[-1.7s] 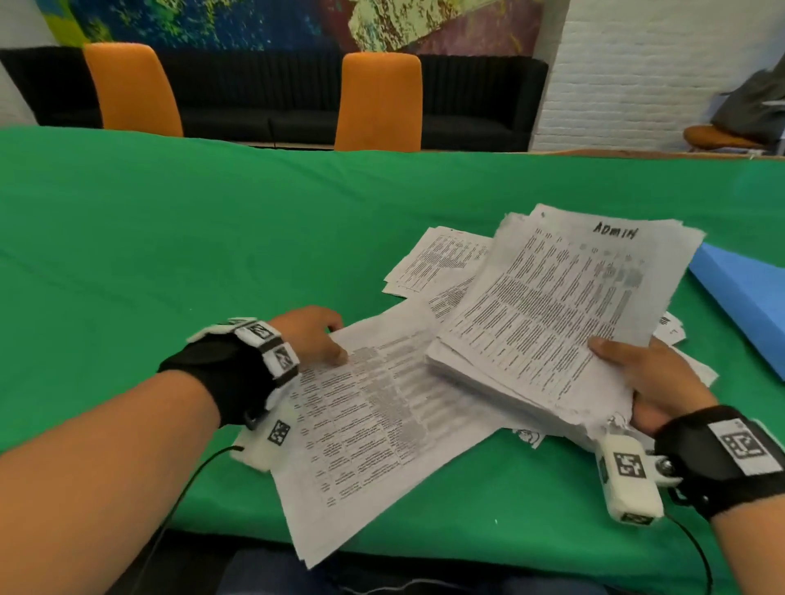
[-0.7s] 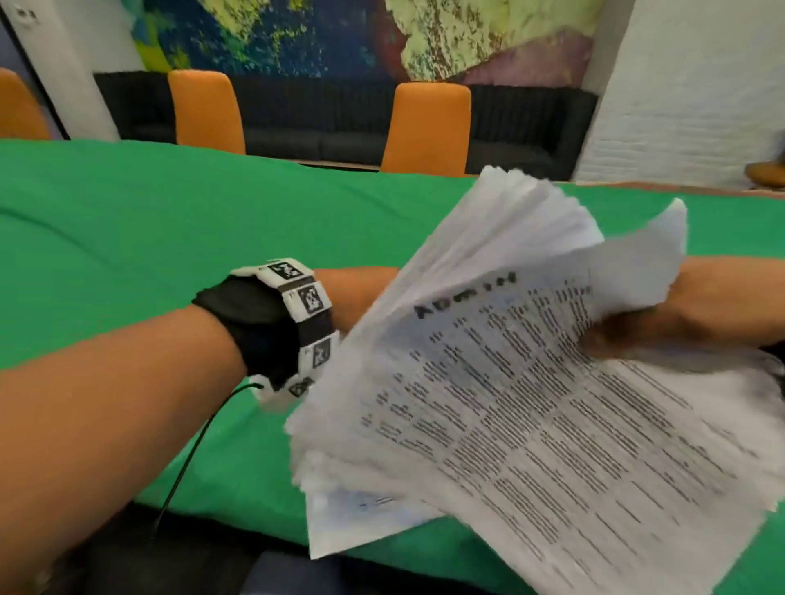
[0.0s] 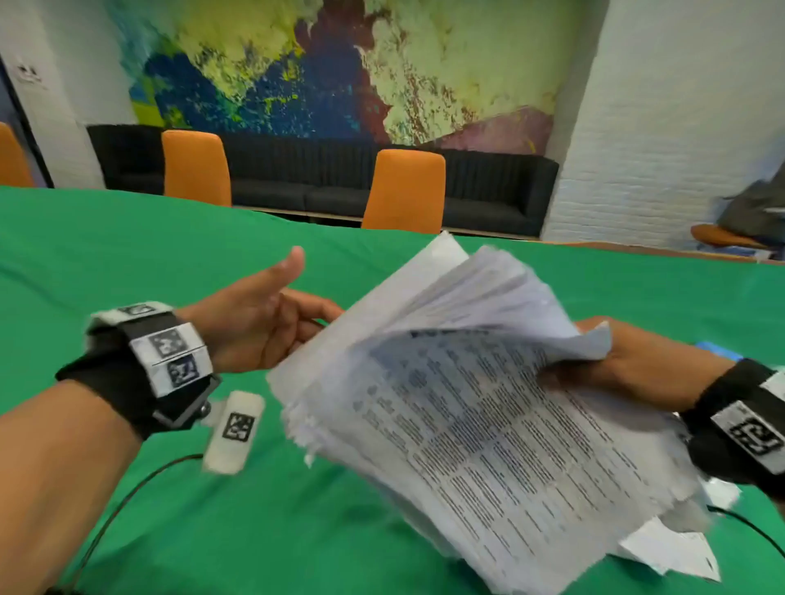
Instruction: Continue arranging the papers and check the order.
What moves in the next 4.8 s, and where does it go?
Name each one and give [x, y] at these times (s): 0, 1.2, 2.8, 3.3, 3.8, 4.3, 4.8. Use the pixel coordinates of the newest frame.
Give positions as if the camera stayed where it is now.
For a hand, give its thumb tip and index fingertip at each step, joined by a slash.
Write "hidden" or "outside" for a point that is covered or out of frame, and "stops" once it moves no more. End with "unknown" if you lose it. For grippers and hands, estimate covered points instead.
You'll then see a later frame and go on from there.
thick paper stack marked ADMIN: [491, 423] [451, 368] [708, 450] [767, 450] outside [647, 473] [648, 476]
printed sheet with red writing on back: hidden [653, 450] [563, 400] [521, 445] [534, 446] [490, 445] [499, 439]
left hand: [305, 260]/[358, 329] [408, 371]/[391, 348] [533, 375]/[523, 375] [421, 467]/[474, 460] [503, 418]/[487, 412] [492, 431]/[467, 385] [496, 385]/[495, 375]
right hand: [535, 383]/[522, 372] [512, 382]/[492, 386] [766, 481]/[750, 452] outside/[781, 457] outside/[783, 451] [709, 500]/[686, 471] [709, 501]/[688, 474]

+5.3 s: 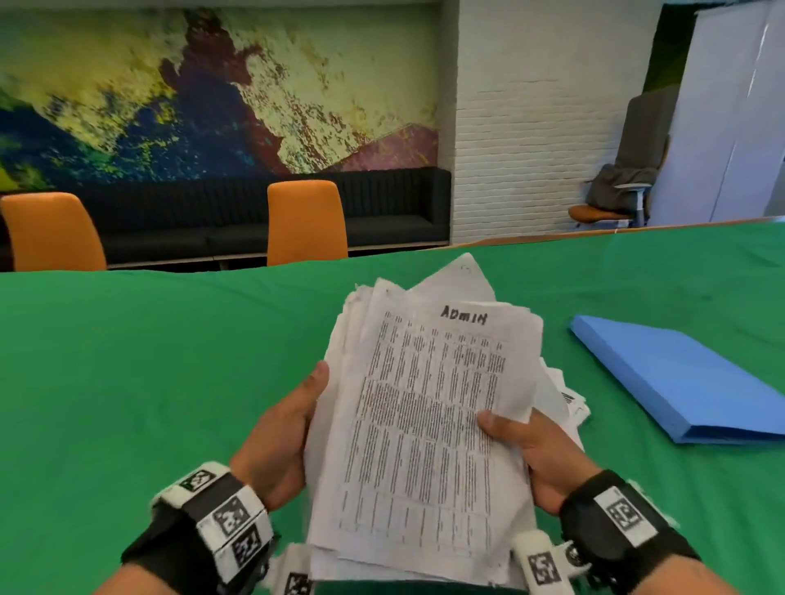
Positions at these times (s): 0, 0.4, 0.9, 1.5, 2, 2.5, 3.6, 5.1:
thick paper stack marked ADMIN: [426, 423] [372, 449] [399, 450] [530, 430] [535, 430] [531, 429] [402, 438] [319, 432]
mostly blank white sheet: hidden hidden hidden [383, 407] [387, 402] [365, 373] hidden hidden
printed text sheet: hidden hidden hidden [348, 488] [348, 488] [348, 488] [308, 485] hidden
left hand: [332, 372]/[363, 380] [298, 474]/[310, 418] [247, 503]/[288, 436] [318, 425]/[292, 403] [339, 417]/[314, 421] [309, 371]/[307, 366] [293, 425]/[277, 434] [260, 412]/[223, 381]
right hand: [482, 422]/[468, 400] [415, 430]/[421, 407] [451, 436]/[445, 397] [567, 432]/[555, 399] [576, 439]/[565, 419] [572, 449]/[555, 418] [440, 425]/[431, 411] [354, 431]/[379, 400]

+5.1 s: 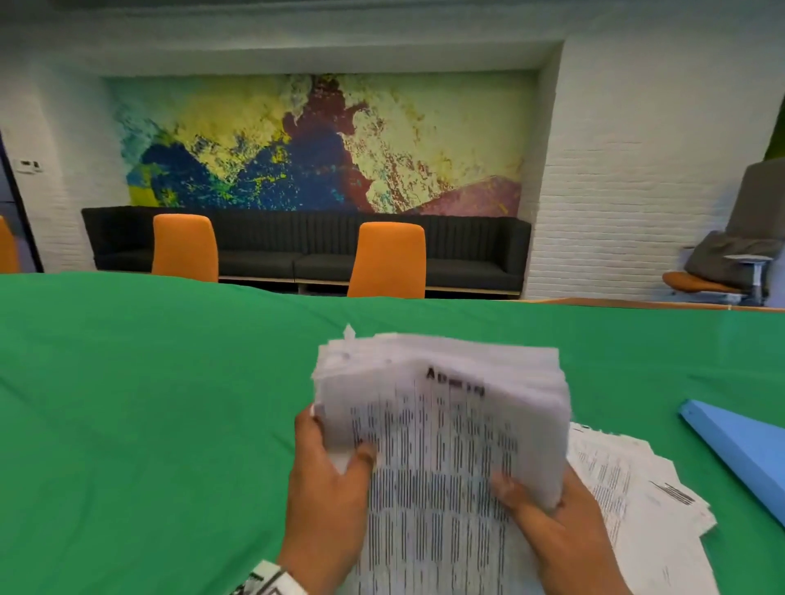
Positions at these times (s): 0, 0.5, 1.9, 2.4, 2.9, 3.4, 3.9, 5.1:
thick paper stack marked ADMIN: [439, 478] [444, 495] [440, 502] [432, 480] [425, 478] [473, 478] [686, 545] [627, 479]
HR admin form with black marker lines: hidden [576, 581] [576, 581] [576, 581] [576, 581] [532, 536] [508, 512] [373, 570]
left hand: [383, 446]/[358, 410] [386, 467]/[308, 366] unknown
right hand: [477, 487]/[497, 458] [523, 448]/[555, 369] [524, 573]/[504, 501] [479, 480]/[465, 461] [458, 494]/[463, 477] [518, 491]/[517, 485] [730, 586]/[720, 563] [674, 519]/[648, 483]

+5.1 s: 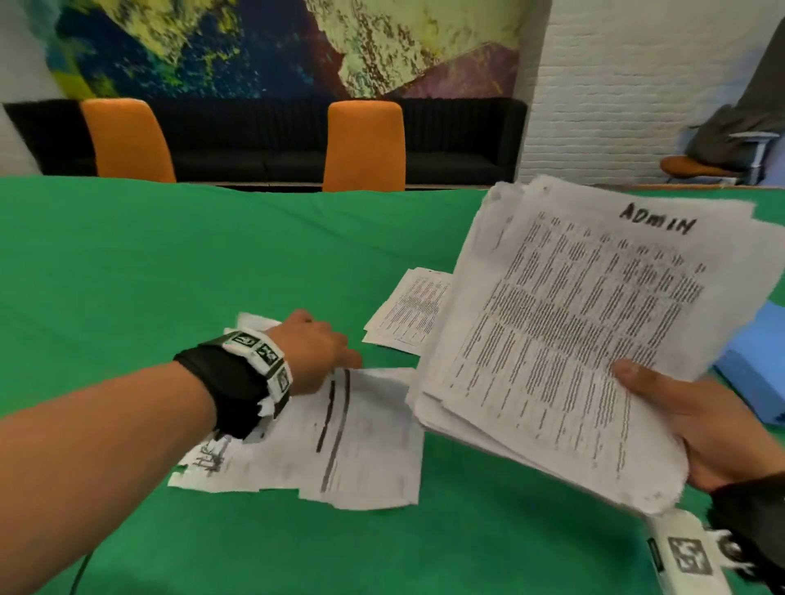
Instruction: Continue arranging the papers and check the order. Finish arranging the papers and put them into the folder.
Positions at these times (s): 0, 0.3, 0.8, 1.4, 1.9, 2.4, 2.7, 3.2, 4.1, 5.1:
thick paper stack marked ADMIN: [583, 337] [536, 317] [458, 386] [481, 364] [479, 373] [402, 370] [386, 354] [380, 349] [368, 361] [374, 341]
HR admin form with black marker lines: [325, 429] [399, 496] [328, 496] [276, 403] [286, 405] hidden hidden hidden hidden hidden
left hand: [323, 359]/[365, 362] [397, 387]/[408, 355] [290, 435]/[247, 431] [269, 317]/[258, 299] [283, 317]/[299, 309] [345, 336]/[320, 265] [317, 327]/[297, 272] [319, 340]/[279, 282] [323, 399]/[283, 299] [316, 343]/[282, 301]
right hand: [621, 368]/[602, 339] [583, 349]/[558, 322] [494, 406]/[480, 389] [517, 391]/[496, 363] [501, 407]/[489, 376] [432, 393]/[435, 372] [433, 368]/[438, 364] [417, 373]/[430, 343] [431, 305]/[435, 208] [417, 371]/[432, 347]

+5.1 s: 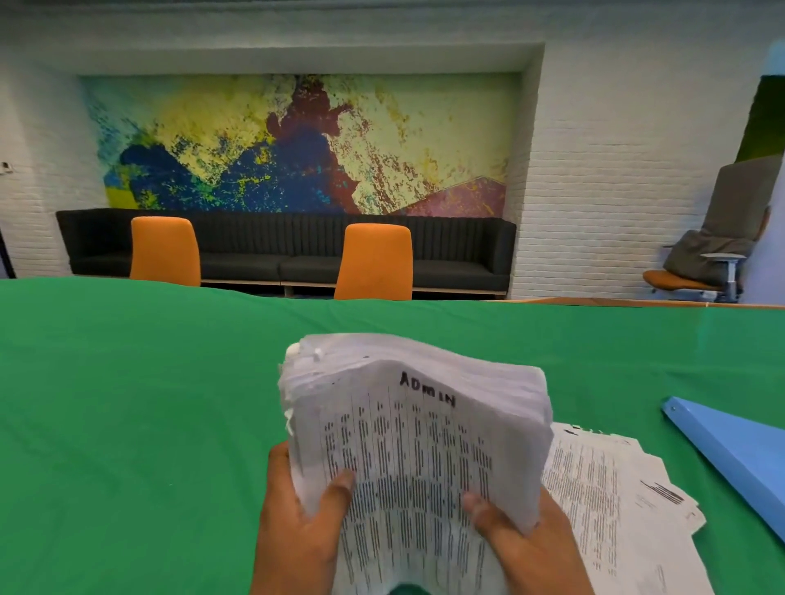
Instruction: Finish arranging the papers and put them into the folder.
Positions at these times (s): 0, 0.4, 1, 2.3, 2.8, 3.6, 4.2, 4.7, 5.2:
thick paper stack marked ADMIN: [415, 485] [407, 505] [409, 515] [400, 519] [402, 524] [418, 510] [405, 485] [400, 510] [582, 550]
left hand: [360, 486]/[333, 443] [352, 522]/[321, 442] [329, 475]/[306, 355] [327, 473]/[262, 355] [325, 467]/[282, 323] [357, 509]/[326, 418] [340, 457]/[323, 417] [355, 503]/[331, 458] [462, 526]/[455, 478]
right hand: [455, 517]/[469, 491] [458, 546]/[456, 479] [446, 556]/[466, 478] [460, 496]/[487, 409] [473, 462]/[509, 368] [502, 444]/[500, 412] [452, 491]/[450, 468] [455, 529]/[448, 510] [650, 582]/[626, 565]

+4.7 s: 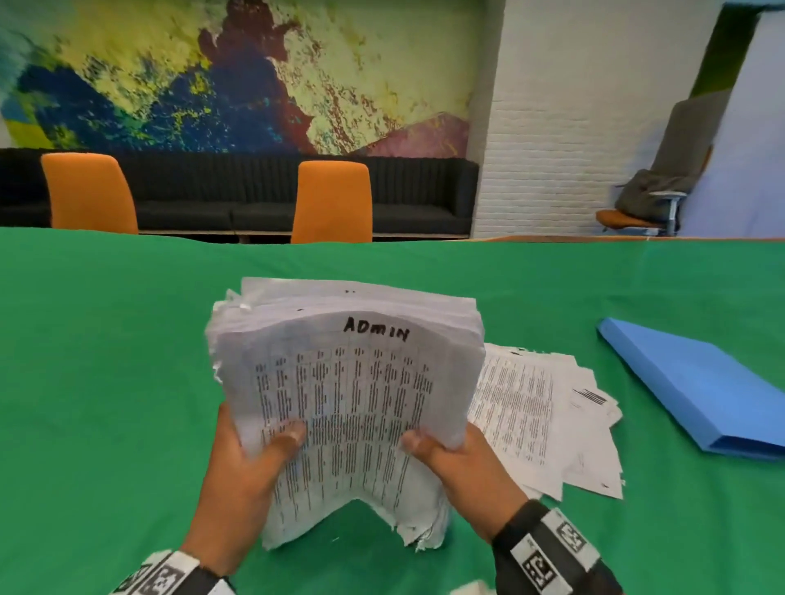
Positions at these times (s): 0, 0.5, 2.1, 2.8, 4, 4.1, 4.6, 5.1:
thick paper stack marked ADMIN: [350, 423] [518, 445] [549, 452] [520, 491] [395, 457] [373, 479] [449, 448] [505, 443]
thin bunch of printed table sheets: [518, 411] hidden [271, 497] [336, 501] [258, 482] [244, 498] [274, 551] [325, 523]
left hand: [306, 420]/[280, 382] [410, 432]/[404, 393] [211, 459]/[220, 456] [307, 480]/[287, 450] [289, 475]/[279, 462] [282, 471]/[270, 470] [262, 491]/[248, 485] [251, 493]/[243, 489]
right hand: [400, 433]/[397, 422] [573, 464]/[555, 454] [574, 484]/[556, 457] [563, 506]/[550, 485] [448, 464]/[434, 446] [425, 482]/[416, 469] [485, 458]/[471, 433] [540, 459]/[528, 436]

